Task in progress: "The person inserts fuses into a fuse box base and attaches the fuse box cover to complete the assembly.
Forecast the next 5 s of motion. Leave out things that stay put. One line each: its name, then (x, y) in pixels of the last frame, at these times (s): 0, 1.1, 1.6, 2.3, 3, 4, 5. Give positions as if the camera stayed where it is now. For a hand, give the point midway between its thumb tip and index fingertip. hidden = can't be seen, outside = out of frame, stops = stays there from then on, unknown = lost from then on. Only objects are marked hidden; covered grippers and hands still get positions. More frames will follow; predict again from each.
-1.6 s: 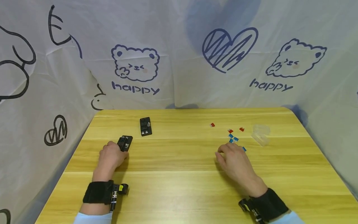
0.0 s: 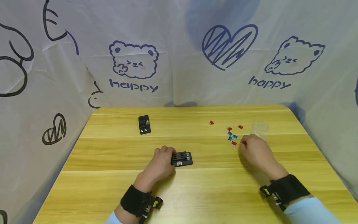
blue blade fuse: hidden (241, 145) (239, 145) (218, 140) (186, 147) (180, 153) hidden
left hand: (173, 157) (177, 159) stops
right hand: (237, 143) (237, 146) (237, 145) (218, 141) (186, 147) (180, 152) (178, 152)

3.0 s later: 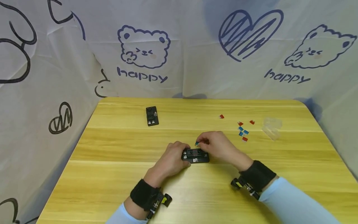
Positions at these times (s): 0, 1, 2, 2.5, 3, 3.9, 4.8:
blue blade fuse: (197, 143) (191, 149) hidden hidden hidden hidden hidden
right hand: (196, 142) (190, 147) stops

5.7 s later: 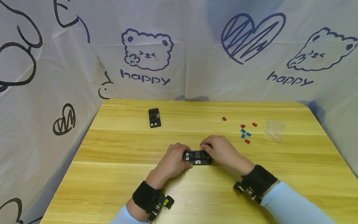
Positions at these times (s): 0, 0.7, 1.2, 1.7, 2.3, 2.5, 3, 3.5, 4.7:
blue blade fuse: (248, 134) (247, 134) (247, 134) (247, 135) (248, 134) (248, 134) (239, 132) (211, 143) (192, 154)
right hand: (199, 144) (237, 132) (244, 133) (243, 132) (243, 134) (243, 134) (235, 132) (209, 141) (192, 152)

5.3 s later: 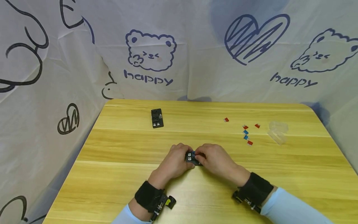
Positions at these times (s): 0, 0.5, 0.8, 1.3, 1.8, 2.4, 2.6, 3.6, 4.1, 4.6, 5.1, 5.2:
right hand: (193, 153) (193, 153) (194, 154) (194, 154) (194, 154) (200, 152) (208, 147) (244, 142) stops

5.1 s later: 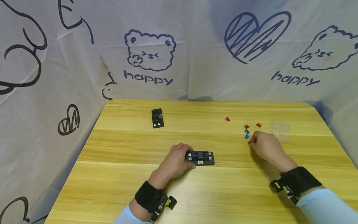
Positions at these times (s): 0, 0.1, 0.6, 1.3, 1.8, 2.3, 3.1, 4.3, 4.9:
red blade fuse: (250, 143) (249, 143) (234, 141) (212, 146) (207, 147) (205, 150) stops
right hand: (245, 142) (244, 142) (229, 141) (210, 144) (205, 146) (204, 147) stops

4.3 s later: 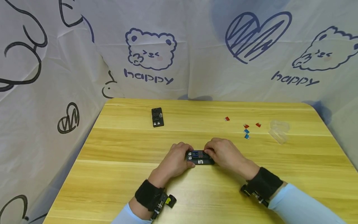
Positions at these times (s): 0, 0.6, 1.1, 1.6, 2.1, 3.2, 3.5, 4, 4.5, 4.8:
right hand: (202, 149) (202, 149) (202, 149) (202, 149) (203, 150) (203, 150) (206, 149) (226, 138) (242, 128) (243, 125)

